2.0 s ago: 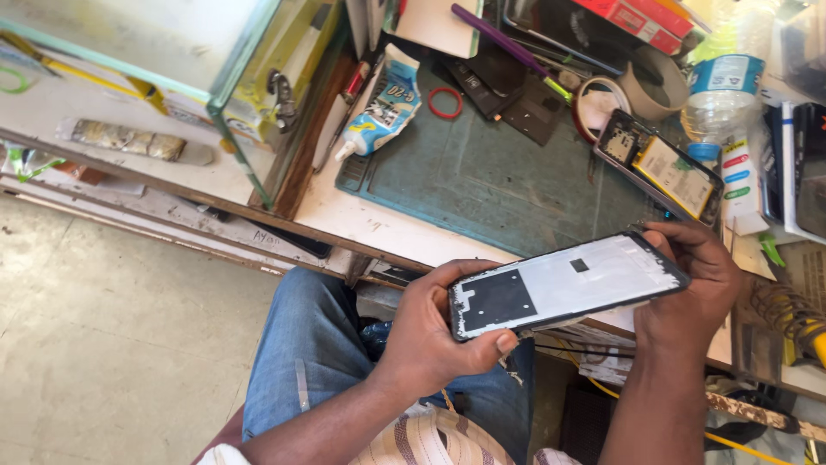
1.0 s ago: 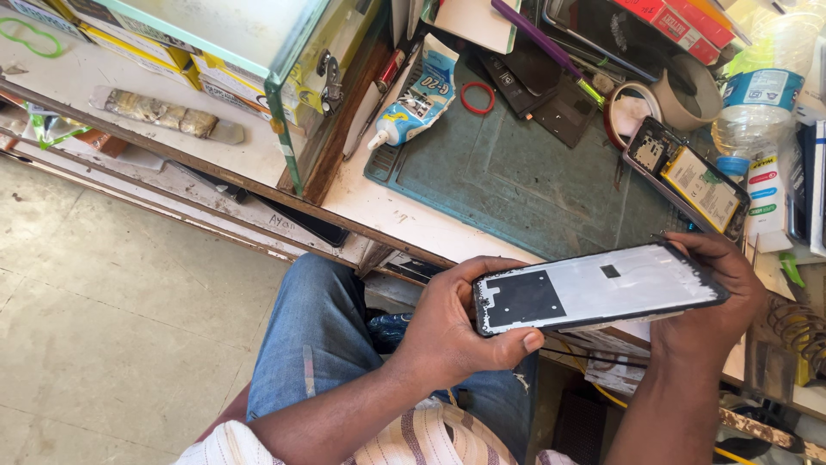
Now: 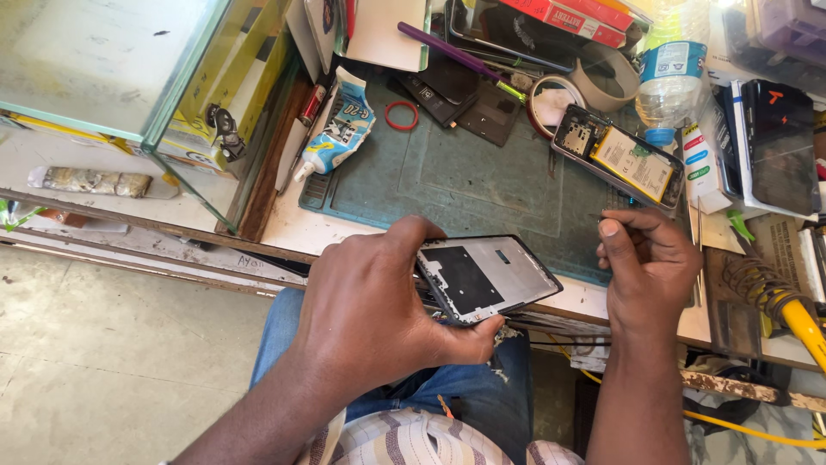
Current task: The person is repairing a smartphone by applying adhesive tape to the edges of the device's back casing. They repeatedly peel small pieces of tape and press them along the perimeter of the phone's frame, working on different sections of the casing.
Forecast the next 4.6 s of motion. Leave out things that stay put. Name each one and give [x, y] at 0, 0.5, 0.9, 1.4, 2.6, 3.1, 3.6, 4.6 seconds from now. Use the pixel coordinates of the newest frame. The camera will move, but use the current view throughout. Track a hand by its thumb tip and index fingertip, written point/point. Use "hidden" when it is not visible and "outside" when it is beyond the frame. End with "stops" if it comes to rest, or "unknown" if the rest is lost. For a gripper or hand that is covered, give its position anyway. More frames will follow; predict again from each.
black phone frame with silver inner plate: [488, 276] [508, 262] [494, 282] [492, 283] [465, 228] [474, 248] [478, 275] [469, 273]
left hand: [495, 329]/[432, 253] [499, 330]/[456, 232] [495, 339]/[448, 259] [494, 343]/[447, 262] [401, 242]/[411, 240] [468, 304]/[419, 232] [491, 336]/[438, 254] [481, 338]/[434, 253]
right hand: [606, 226]/[610, 218] [602, 229]/[608, 221] [574, 229]/[582, 220] [547, 226]/[553, 215] [615, 207]/[620, 204] [614, 207]/[617, 202] [508, 240]/[509, 232] [457, 267]/[465, 260]

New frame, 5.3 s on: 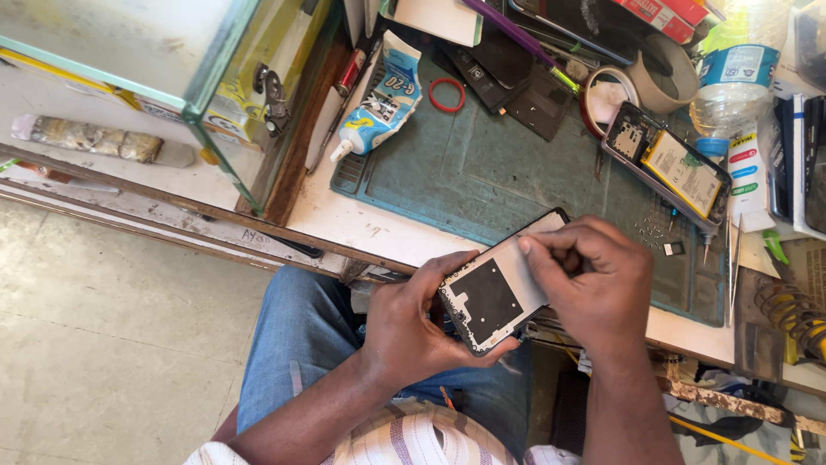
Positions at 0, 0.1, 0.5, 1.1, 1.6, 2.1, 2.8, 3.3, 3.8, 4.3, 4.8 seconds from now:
right hand: [526, 243]/[534, 239] [532, 238]/[540, 234] [543, 228]/[554, 236] [534, 241]/[541, 239] [534, 236]/[543, 238] [539, 231]/[548, 237] [546, 243]/[555, 246] [543, 237]/[554, 243] [549, 230]/[562, 242] [548, 230]/[561, 240] [551, 230]/[568, 244]

